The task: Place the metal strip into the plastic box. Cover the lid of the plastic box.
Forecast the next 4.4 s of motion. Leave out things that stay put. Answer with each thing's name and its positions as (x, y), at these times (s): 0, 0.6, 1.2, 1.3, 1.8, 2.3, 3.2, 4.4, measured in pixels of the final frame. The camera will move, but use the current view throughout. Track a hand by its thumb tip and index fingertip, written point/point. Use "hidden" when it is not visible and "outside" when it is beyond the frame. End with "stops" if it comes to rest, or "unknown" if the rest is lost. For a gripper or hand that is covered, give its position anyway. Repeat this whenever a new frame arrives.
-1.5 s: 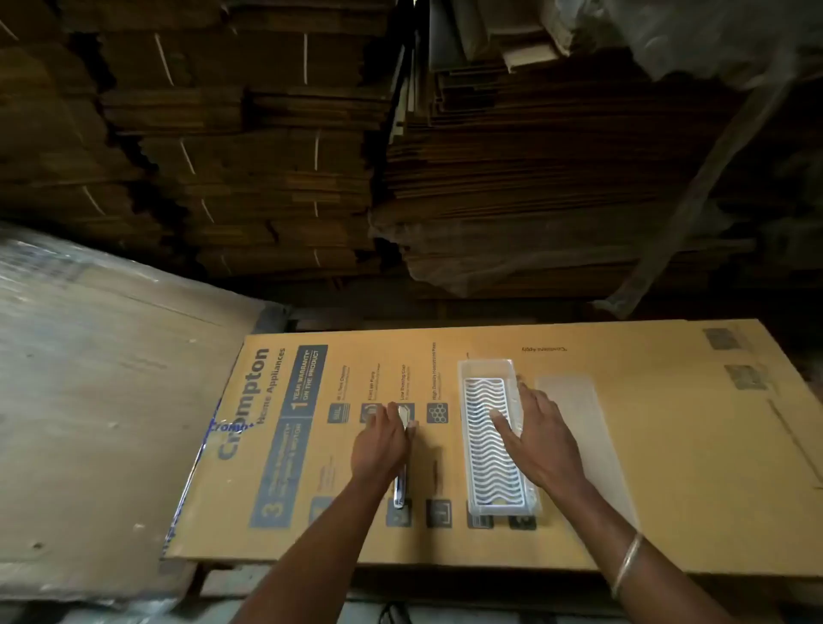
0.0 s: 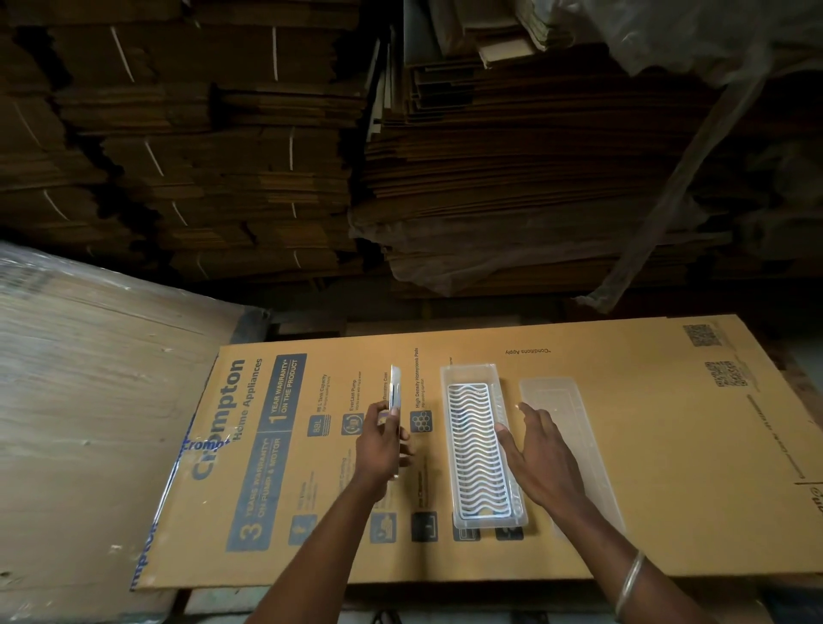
metal strip: (395, 419) (406, 409) (443, 421) (462, 427) (484, 440) (482, 442) (480, 445) hidden
translucent plastic lid: (571, 453) (571, 453) (571, 453) (571, 453) (571, 453) (571, 453) (568, 452) (484, 443)
left hand: (396, 408)/(398, 409) (406, 411)/(399, 379) (441, 413)/(445, 417) (461, 416)/(460, 421) (479, 440)/(478, 437) (483, 448)/(474, 431) (483, 437)/(477, 416) (443, 482)/(451, 465)
right hand: (500, 425)/(521, 403) (495, 417)/(510, 395) (511, 418)/(525, 399) (516, 421)/(530, 402) (549, 430)/(561, 415) (562, 445)/(569, 437) (534, 480)/(568, 445) (447, 472)/(491, 415)

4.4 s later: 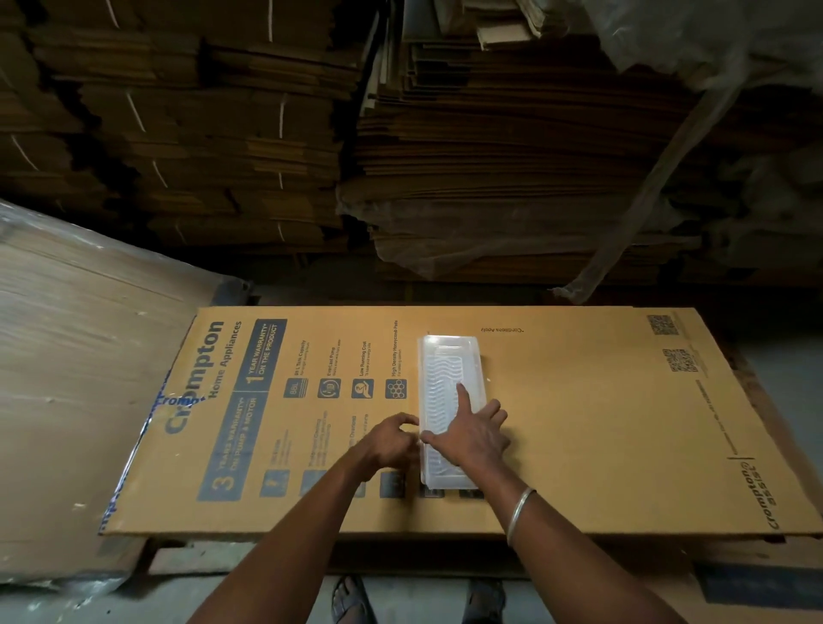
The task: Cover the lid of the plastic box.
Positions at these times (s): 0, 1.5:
left hand: (413, 444)/(422, 429) (428, 440)/(429, 350)
right hand: (417, 433)/(462, 384) (467, 428)/(455, 355)

